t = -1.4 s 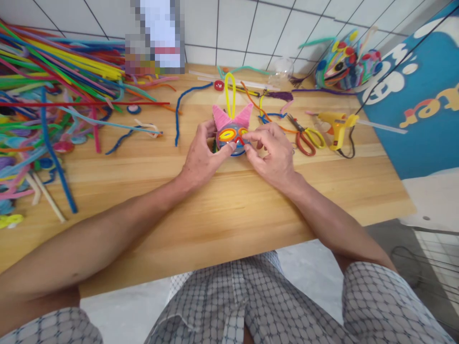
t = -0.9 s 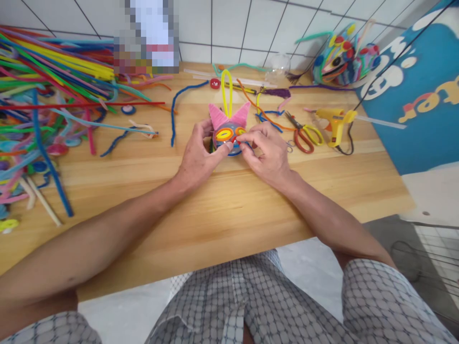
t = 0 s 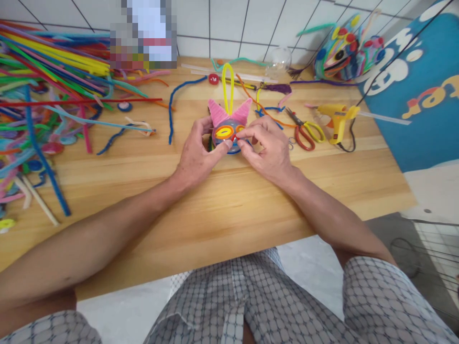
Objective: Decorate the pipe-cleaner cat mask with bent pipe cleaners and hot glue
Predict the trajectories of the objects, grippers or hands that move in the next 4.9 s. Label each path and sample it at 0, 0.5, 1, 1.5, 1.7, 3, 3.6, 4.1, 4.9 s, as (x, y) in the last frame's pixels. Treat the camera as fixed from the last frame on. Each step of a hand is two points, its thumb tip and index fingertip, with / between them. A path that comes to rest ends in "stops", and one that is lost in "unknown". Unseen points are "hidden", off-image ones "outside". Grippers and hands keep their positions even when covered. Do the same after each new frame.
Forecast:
short bent red pipe cleaner: (235, 138) (234, 137) (234, 137) (234, 138) (234, 140) (236, 149) (235, 146) stops
left hand: (233, 143)/(220, 122) (233, 143)/(220, 122) (234, 144)/(220, 120) (234, 143)/(219, 121) (231, 139)/(220, 121) (229, 153)/(234, 155) (229, 148)/(232, 150) (229, 148)/(234, 147) (232, 148)/(236, 148)
right hand: (238, 140)/(234, 137) (238, 141)/(233, 137) (239, 141)/(231, 138) (236, 141)/(232, 138) (236, 142)/(234, 141) (239, 152)/(236, 155) (240, 150)/(235, 150) (240, 148)/(237, 146) (240, 148)/(237, 152)

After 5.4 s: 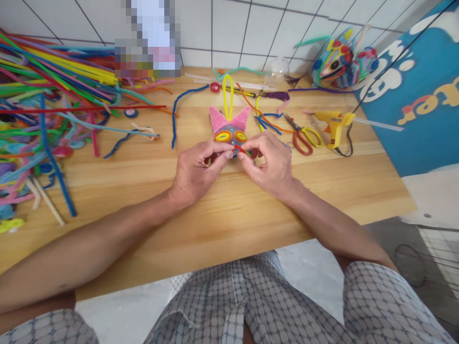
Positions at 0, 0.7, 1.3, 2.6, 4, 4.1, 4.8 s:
left hand: (231, 152)/(233, 153) (232, 155)/(237, 146) (233, 157)/(243, 153) (235, 157)/(235, 146) (225, 148)/(208, 123) (226, 148)/(208, 123) (230, 147)/(220, 125)
right hand: (238, 153)/(239, 152) (242, 150)/(242, 154) (244, 153)/(238, 155) (245, 152)/(247, 157) (242, 146)/(243, 152) (242, 147)/(243, 152) (239, 143)/(244, 145)

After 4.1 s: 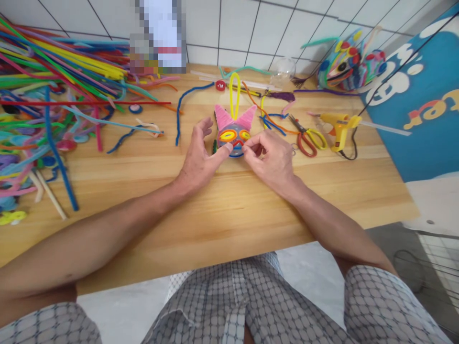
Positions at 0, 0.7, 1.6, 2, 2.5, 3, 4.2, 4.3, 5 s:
left hand: (230, 147)/(213, 121) (235, 146)/(225, 123) (236, 148)/(226, 124) stops
right hand: (246, 146)/(248, 151) (243, 142)/(249, 144) (236, 141)/(248, 141) (235, 141)/(248, 140) (234, 139)/(247, 140) (234, 140)/(248, 141) (234, 141)/(248, 140) (238, 137)/(250, 138) (238, 141)/(249, 141)

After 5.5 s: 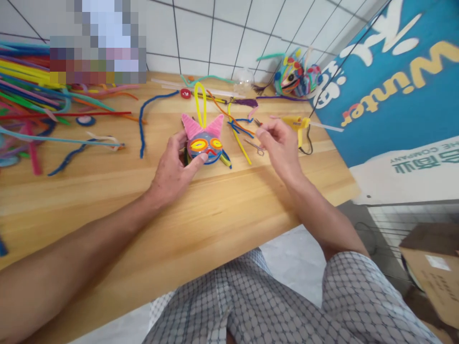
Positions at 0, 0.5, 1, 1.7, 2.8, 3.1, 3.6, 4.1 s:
yellow hot glue gun: (302, 126) (295, 126) (313, 112) (255, 135) (253, 141) stops
right hand: (253, 129)/(259, 137) (287, 133)/(294, 131) (302, 119)/(305, 122) (246, 146)/(248, 135) (247, 149)/(248, 140) stops

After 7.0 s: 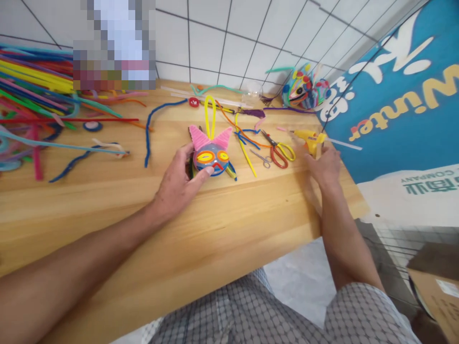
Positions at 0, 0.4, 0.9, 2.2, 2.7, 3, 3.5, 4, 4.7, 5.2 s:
right hand: (303, 154)/(318, 149) (250, 170)/(248, 167) (224, 169)/(218, 167) (223, 171)/(215, 168) (224, 172)/(213, 168) (225, 172)/(213, 168) (222, 168)/(221, 170) (218, 164)/(225, 165) (215, 167)/(229, 144) (214, 164)/(224, 147)

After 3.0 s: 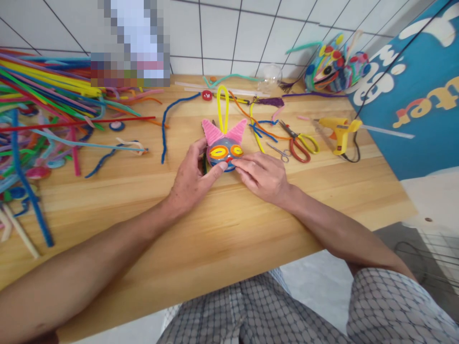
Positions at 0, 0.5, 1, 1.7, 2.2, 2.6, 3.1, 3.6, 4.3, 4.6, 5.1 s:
right hand: (239, 168)/(227, 163) (236, 163)/(235, 165) (231, 160)/(239, 160) (228, 163)/(243, 137) (227, 160)/(237, 142) stops

